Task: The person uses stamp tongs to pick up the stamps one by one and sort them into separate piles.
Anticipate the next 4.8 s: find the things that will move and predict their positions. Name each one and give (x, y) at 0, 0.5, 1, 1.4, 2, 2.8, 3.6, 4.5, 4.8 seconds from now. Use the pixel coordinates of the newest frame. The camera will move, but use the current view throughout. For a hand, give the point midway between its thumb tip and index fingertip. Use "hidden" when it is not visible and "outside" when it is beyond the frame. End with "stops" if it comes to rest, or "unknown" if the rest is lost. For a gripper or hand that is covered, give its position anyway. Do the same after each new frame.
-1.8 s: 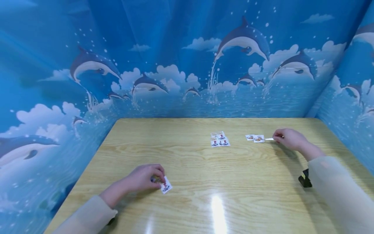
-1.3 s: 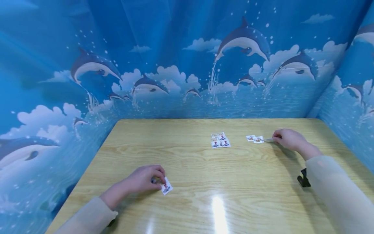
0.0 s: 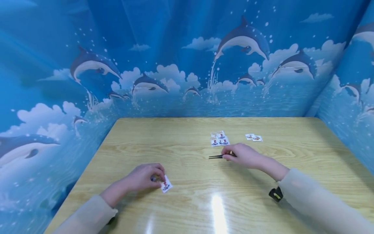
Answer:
metal stamp tongs: (219, 157) (189, 170) (173, 173) (171, 174) (172, 173) (172, 173) (172, 175) (193, 157) (208, 146)
white stamp with red-and-blue figure: (165, 185) (165, 185) (165, 184) (165, 185) (165, 185) (164, 186) (164, 186) (182, 165) (197, 152)
right hand: (223, 157) (192, 171) (177, 172) (175, 172) (176, 172) (175, 172) (175, 173) (195, 157) (212, 146)

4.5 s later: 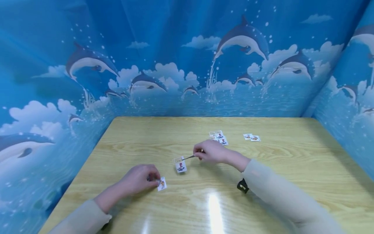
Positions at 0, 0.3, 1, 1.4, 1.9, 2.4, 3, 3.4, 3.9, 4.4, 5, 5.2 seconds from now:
metal stamp tongs: (192, 157) (207, 146) (243, 136) (242, 136) (239, 138) (240, 137) (214, 148) (191, 167) (178, 177) (175, 181) (172, 181) (171, 180)
white stamp with red-and-blue figure: (181, 164) (195, 152) (231, 139) (231, 141) stops
right hand: (194, 156) (211, 145) (245, 136) (245, 137) (242, 138) (243, 138) (218, 149) (195, 168) (182, 177) (179, 180) (175, 180) (175, 179)

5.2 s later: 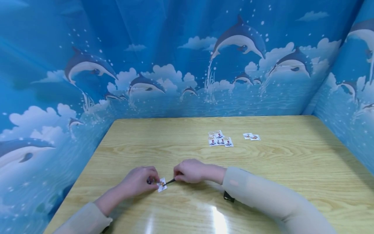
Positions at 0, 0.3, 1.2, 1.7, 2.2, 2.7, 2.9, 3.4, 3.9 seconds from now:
metal stamp tongs: (171, 181) (170, 177) (183, 169) (189, 170) (191, 173) (188, 170) (190, 170) (191, 175) (191, 173)
white stamp with orange picture: (162, 185) (162, 185) (174, 177) (180, 177) stops
left hand: (159, 186) (159, 186) (166, 182) (176, 182) stops
right hand: (175, 180) (174, 177) (187, 170) (193, 170) (195, 173) (192, 169) (194, 170) (196, 175) (195, 173)

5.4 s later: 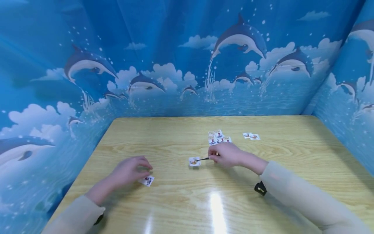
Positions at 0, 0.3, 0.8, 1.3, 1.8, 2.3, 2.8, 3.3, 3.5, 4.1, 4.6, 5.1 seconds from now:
metal stamp tongs: (205, 159) (216, 154) (241, 146) (266, 138) (263, 138) (262, 138) (267, 136) (228, 144) (209, 151) (172, 168) (163, 174) (161, 175)
white stamp with orange picture: (195, 162) (206, 157) (229, 147) (254, 139) (251, 140) stops
left hand: (150, 173) (145, 180) (145, 181) (145, 181) (145, 181) (145, 181) (145, 181) (145, 181) (145, 181) (145, 180) stops
right hand: (209, 159) (221, 155) (245, 146) (269, 138) (265, 138) (264, 137) (270, 137) (231, 144) (212, 151) (176, 167) (167, 173) (165, 175)

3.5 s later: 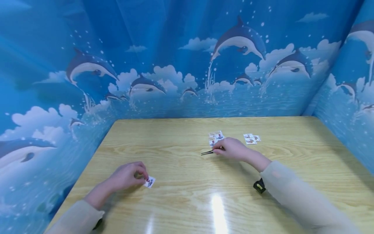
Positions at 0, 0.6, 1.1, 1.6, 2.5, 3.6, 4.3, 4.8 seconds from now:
metal stamp tongs: (210, 152) (173, 169) (164, 175) (162, 177) (159, 176) (197, 165) (201, 171) (199, 166)
white stamp with red-and-blue figure: (149, 181) (149, 181) (149, 180) (149, 181) (149, 181) (185, 168) (190, 171) (190, 172)
left hand: (146, 182) (145, 182) (143, 181) (143, 180) (144, 182) (178, 170) (185, 172) (186, 172)
right hand: (213, 152) (176, 168) (167, 174) (166, 176) (163, 175) (201, 165) (205, 170) (202, 166)

